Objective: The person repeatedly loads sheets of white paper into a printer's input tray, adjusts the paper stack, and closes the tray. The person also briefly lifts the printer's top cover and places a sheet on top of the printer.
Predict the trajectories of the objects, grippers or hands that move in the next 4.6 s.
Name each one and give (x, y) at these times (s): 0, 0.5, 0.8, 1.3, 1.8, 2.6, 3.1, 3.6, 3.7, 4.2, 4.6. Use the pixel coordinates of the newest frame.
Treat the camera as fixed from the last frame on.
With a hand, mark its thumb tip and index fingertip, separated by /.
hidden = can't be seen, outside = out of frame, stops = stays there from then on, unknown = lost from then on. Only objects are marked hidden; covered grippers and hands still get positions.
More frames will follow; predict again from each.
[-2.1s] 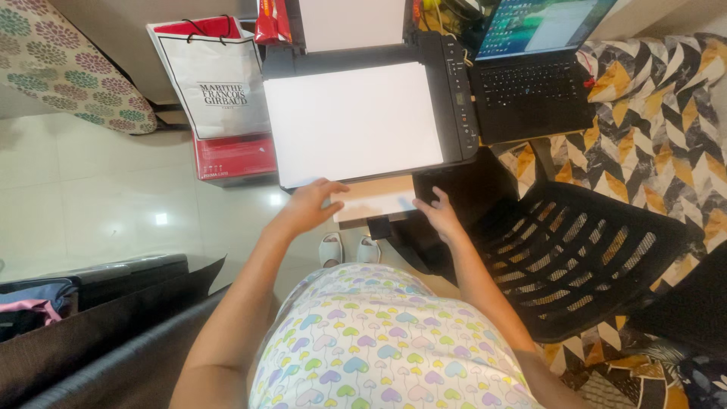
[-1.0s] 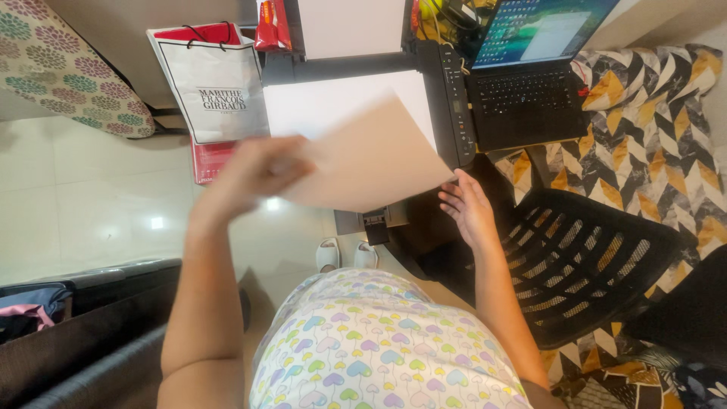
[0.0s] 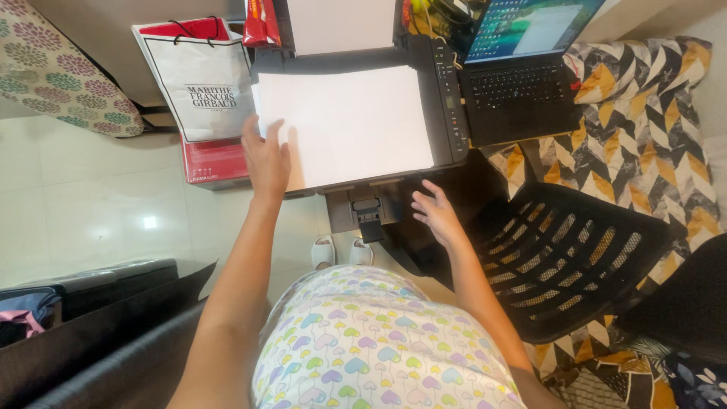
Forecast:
white paper sheet: hidden hidden (371, 184) (369, 202) (372, 205) (349, 106) (343, 129) stops
white paper sheet: hidden hidden hidden hidden hidden hidden hidden hidden hidden (368, 188) (369, 203)
left hand: (284, 148)/(280, 122) (318, 176)/(328, 168) (340, 211)/(350, 206) (342, 227)/(349, 218) (370, 254)/(378, 217) (267, 120)/(262, 100) (287, 144)/(269, 117) (301, 151)/(301, 143) (311, 161)/(315, 155) (337, 222)/(342, 211) (330, 234)/(333, 213)
right hand: (418, 196)/(423, 183) (415, 196)/(422, 183) (413, 200)/(423, 189) (408, 214)/(423, 200) (421, 202)/(422, 187) (461, 179)/(453, 171) (429, 190)/(428, 182) (422, 194)/(424, 185) (420, 195)/(422, 186) (414, 199)/(421, 190) (409, 211)/(423, 198)

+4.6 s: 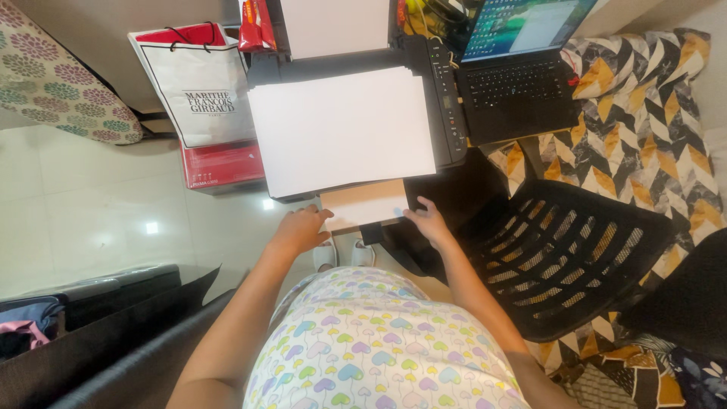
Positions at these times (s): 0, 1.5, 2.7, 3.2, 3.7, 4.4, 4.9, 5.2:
white paper sheet: (365, 204) (331, 110) (342, 130) (342, 130) (342, 130) (342, 130) hidden hidden
white paper sheet: hidden hidden hidden (368, 196) (368, 216) (381, 199) (350, 144) (345, 140)
left hand: (326, 236)/(329, 216) (260, 142)/(251, 122) (321, 180)/(331, 175) (333, 212)/(342, 209) (343, 237)/(351, 227) (344, 211)/(352, 205) (267, 147)/(263, 135) (283, 159)/(268, 147)
right hand: (406, 212)/(420, 198) (448, 183)/(444, 173) (418, 194)/(420, 184) (407, 200)/(423, 187) (405, 223)/(420, 208) (438, 185)/(434, 175) (465, 179)/(461, 170) (435, 182)/(436, 171)

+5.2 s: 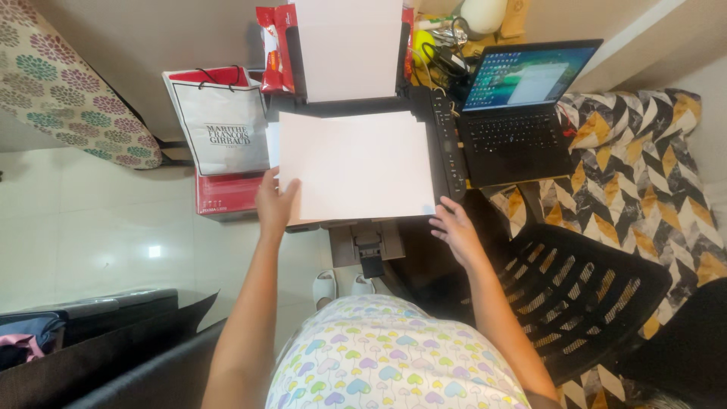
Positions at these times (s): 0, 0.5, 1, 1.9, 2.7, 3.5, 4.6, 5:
white paper sheet: hidden hidden hidden (368, 251) (358, 177) (352, 163) stops
white paper sheet: hidden hidden hidden hidden hidden hidden (369, 226) (368, 241)
left hand: (297, 182)/(284, 170) (294, 184)/(289, 168) (318, 205)/(324, 198) (351, 269)/(354, 252) (284, 183)/(285, 166) (285, 183)/(285, 162) (334, 230)/(340, 225) (340, 250)/(348, 244)
right hand: (440, 209)/(441, 199) (430, 217)/(439, 203) (424, 228)/(432, 216) (402, 258)/(412, 243) (456, 216)/(442, 217) (432, 218)/(428, 212) (415, 228)/(425, 219) (400, 254)/(416, 241)

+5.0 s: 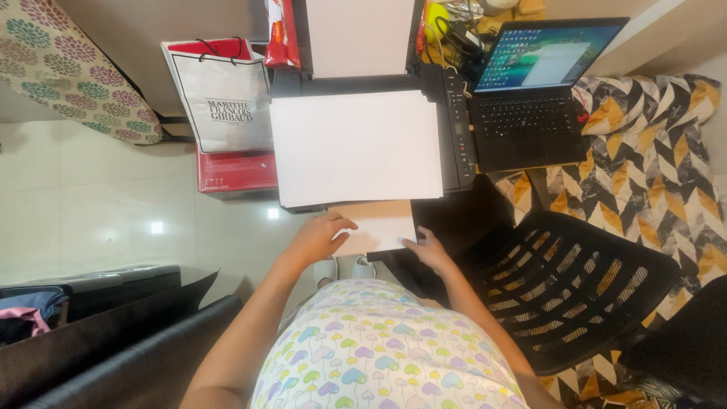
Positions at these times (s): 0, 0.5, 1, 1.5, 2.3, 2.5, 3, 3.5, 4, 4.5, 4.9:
white paper sheet: (373, 227) (373, 223) (367, 197) (347, 141) (358, 147) (358, 147) (358, 147) (358, 147) (358, 147) hidden hidden
white paper sheet: hidden hidden hidden hidden hidden hidden (373, 215) (374, 233) (386, 217) (364, 135) (358, 149)
left hand: (345, 237)/(352, 230) (369, 263)/(374, 238) (325, 207)/(328, 197) (286, 156)/(271, 132) (317, 180)/(322, 169) (329, 196)/(334, 185) (344, 225)/(350, 214) (350, 237)/(356, 225) (358, 232)/(368, 224) (285, 152)/(282, 135) (297, 166)/(277, 138)
right hand: (404, 241)/(421, 229) (411, 230)/(421, 218) (459, 200)/(447, 201) (443, 205)/(439, 201) (425, 211)/(425, 205) (424, 211)/(426, 204) (413, 220)/(429, 210) (404, 244)/(423, 230) (428, 213)/(427, 205) (458, 201)/(445, 200) (440, 202)/(434, 200)

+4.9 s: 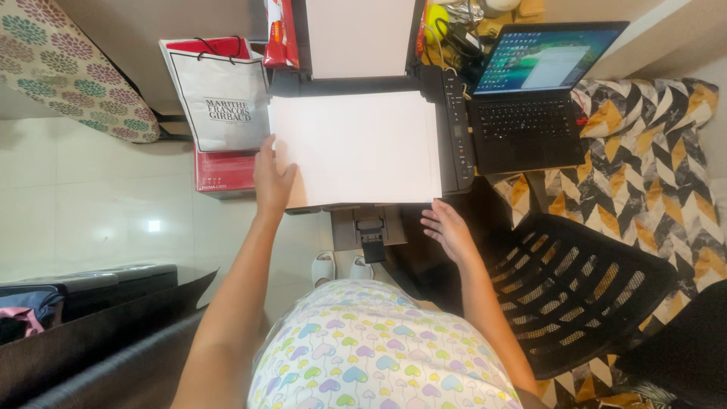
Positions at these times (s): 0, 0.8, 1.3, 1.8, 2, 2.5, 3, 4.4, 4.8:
white paper sheet: hidden hidden (370, 206) (373, 228) (374, 236) (387, 220) (366, 142) (359, 144) (359, 144)
left hand: (294, 167)/(275, 138) (333, 208)/(336, 196) (344, 238)/(348, 219) (345, 244)/(350, 228) (349, 247)/(354, 229) (359, 236)/(369, 229) (285, 151)/(279, 132) (340, 222)/(347, 205) (342, 234)/(346, 217)
right hand: (437, 204)/(431, 202) (426, 209)/(426, 204) (419, 213)/(425, 204) (406, 246)/(427, 233) (402, 247)/(429, 228) (425, 214)/(424, 205) (455, 206)/(445, 208) (418, 218)/(425, 208) (413, 224)/(423, 214)

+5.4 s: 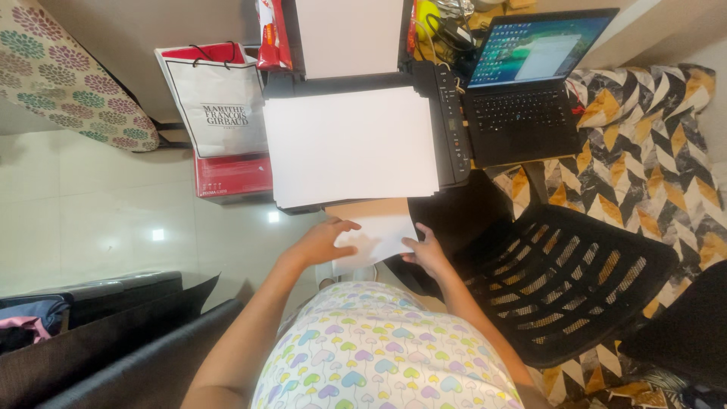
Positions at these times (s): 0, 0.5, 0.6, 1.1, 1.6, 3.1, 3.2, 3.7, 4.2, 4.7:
white paper sheet: (371, 233) (380, 215) (362, 200) (350, 146) (352, 145) (352, 145) (352, 145) (352, 145) hidden hidden
white paper sheet: hidden hidden hidden hidden hidden (372, 228) (372, 230) (383, 212) (353, 129) (352, 144)
left hand: (354, 251)/(358, 228) (339, 223)/(346, 214) (316, 214)/(318, 199) (286, 163)/(268, 141) (293, 171)/(294, 155) (345, 242)/(351, 229) (350, 244)/(356, 229) (353, 227)/(363, 223) (277, 149)/(275, 127) (287, 162)/(279, 139)
right hand: (404, 239)/(419, 227) (441, 202)/(434, 200) (447, 202)/(441, 200) (435, 207)/(430, 201) (424, 214)/(421, 206) (404, 245)/(425, 228) (404, 245)/(422, 229) (422, 216)/(425, 203) (448, 201)/(442, 192) (422, 210)/(420, 199)

